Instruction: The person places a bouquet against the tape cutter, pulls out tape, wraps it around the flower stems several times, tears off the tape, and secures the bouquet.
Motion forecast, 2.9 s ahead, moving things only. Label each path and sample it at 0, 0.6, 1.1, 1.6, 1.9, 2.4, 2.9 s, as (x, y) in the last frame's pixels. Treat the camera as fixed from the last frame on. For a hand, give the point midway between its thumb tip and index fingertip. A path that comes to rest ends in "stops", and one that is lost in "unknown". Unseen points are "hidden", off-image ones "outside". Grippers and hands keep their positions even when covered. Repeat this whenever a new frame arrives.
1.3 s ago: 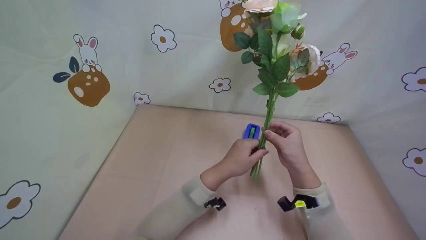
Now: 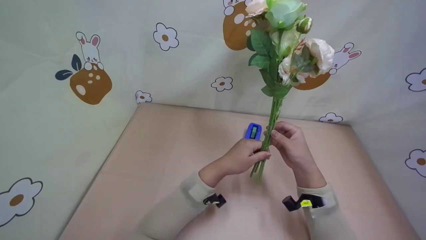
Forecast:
bouquet of pale pink and green roses: (279, 87) (289, 95) (280, 100) (280, 105) (266, 112) (224, 124) (218, 130)
left hand: (266, 157) (266, 165) (261, 147) (256, 143) (250, 145) (213, 158) (208, 161)
right hand: (267, 132) (272, 130) (262, 135) (258, 136) (258, 137) (269, 135) (266, 138)

